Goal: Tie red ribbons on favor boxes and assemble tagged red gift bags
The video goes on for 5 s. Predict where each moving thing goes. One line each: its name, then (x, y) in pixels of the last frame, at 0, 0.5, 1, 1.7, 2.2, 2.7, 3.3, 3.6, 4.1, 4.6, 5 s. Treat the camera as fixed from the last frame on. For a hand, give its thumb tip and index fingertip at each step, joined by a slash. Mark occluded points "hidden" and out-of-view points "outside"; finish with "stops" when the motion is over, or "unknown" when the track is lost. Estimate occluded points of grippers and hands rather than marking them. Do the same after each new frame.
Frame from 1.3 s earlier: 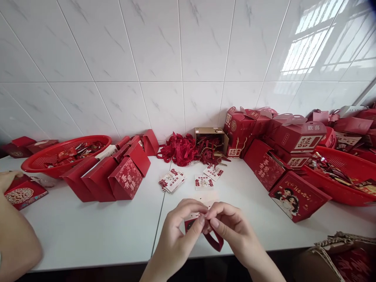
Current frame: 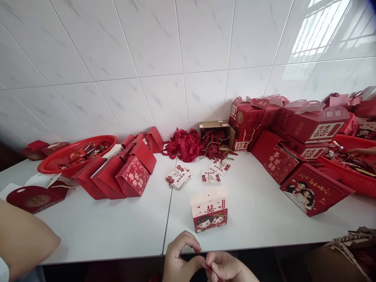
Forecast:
red and white favor box with cartoon couple: (209, 211) (213, 209) (214, 212) (210, 212) (207, 211) (205, 212) (207, 213) (214, 213) (218, 217) (210, 238) (225, 222)
dark red handle strap: (207, 270) (235, 244) (227, 213) (214, 207) (215, 212) (214, 212) (219, 229) (219, 235) (211, 223) (200, 220) (219, 243)
left hand: (207, 259)/(198, 255) (208, 199)/(208, 192) (208, 201)/(208, 205) (206, 201)/(210, 207) (215, 213)/(192, 194) (226, 223)/(220, 215) (225, 230)/(225, 238) (214, 228)/(218, 242) (205, 233)/(204, 244) (193, 211)/(192, 203) (216, 232)/(229, 225)

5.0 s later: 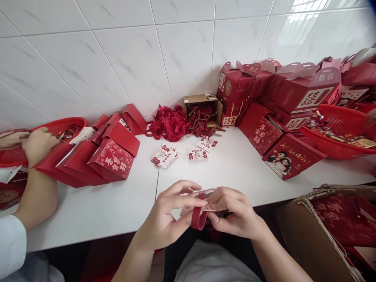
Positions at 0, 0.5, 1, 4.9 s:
dark red handle strap: (199, 219) (193, 205) (195, 211) hidden
left hand: (196, 209)/(208, 203) (201, 198)/(204, 196) (201, 208)/(207, 204) (150, 172)/(144, 164)

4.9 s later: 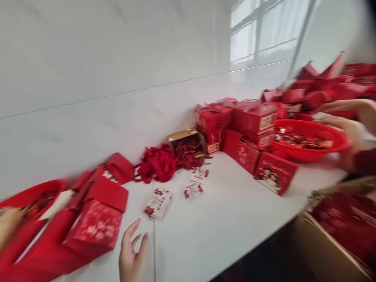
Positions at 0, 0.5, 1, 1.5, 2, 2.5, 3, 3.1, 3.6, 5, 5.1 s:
red floral favor box: (99, 221) (99, 221) (99, 221) (99, 221) (99, 221) (99, 221) (99, 221) (99, 221) (104, 235) (208, 226) (208, 226)
gold handle strap: hidden hidden (183, 174) (196, 227) (200, 247) (201, 277) outside outside outside (212, 242) (212, 240)
left hand: (144, 232)/(136, 223) (165, 200)/(163, 194) (185, 174)/(184, 176) (184, 242)/(186, 251) (190, 273)/(194, 270) (190, 269)/(197, 266) (193, 280)/(194, 281) (185, 279)/(184, 268) (96, 241)/(63, 235) (195, 231)/(198, 228) (194, 231)/(199, 227)

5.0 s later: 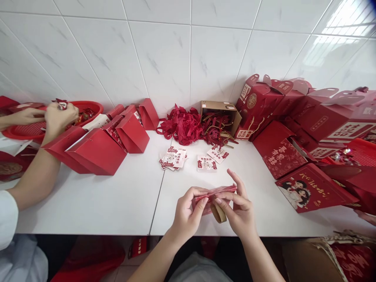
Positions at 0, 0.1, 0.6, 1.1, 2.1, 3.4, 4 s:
red floral favor box: (214, 197) (215, 198) (217, 205) (211, 223) (231, 237) (229, 233) (226, 220)
gold handle strap: (219, 212) (220, 211) (219, 207) (195, 225) (227, 249) (219, 254) (225, 262)
left hand: (207, 197)/(210, 195) (206, 196)/(210, 195) (208, 217)/(216, 215) (178, 210)/(176, 201) (237, 242)/(234, 242) (234, 255)/(230, 255) (223, 249)/(241, 256)
right hand: (217, 198)/(215, 198) (219, 195)/(223, 185) (221, 195)/(227, 198) (210, 228)/(222, 230) (239, 260)/(257, 266) (235, 257)/(249, 266) (235, 240)/(247, 256)

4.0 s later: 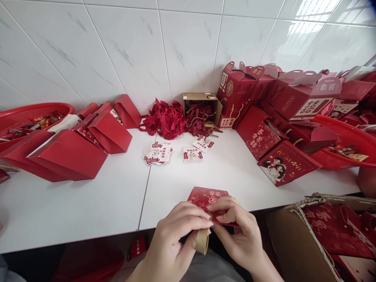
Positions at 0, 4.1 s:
left hand: (202, 228)/(216, 230) (187, 198)/(190, 184)

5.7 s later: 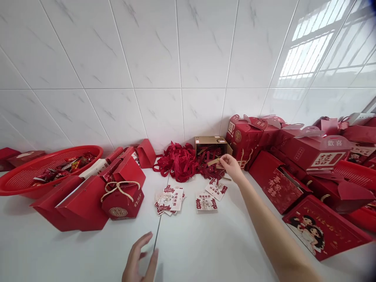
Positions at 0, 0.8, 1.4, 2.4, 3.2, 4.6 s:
gold handle strap: (214, 161) (198, 263) outside outside (258, 278) (237, 256)
right hand: (214, 159)/(214, 160) (201, 264)/(200, 266) outside (222, 279)/(223, 274) (259, 268)/(256, 271) (250, 245)/(262, 249)

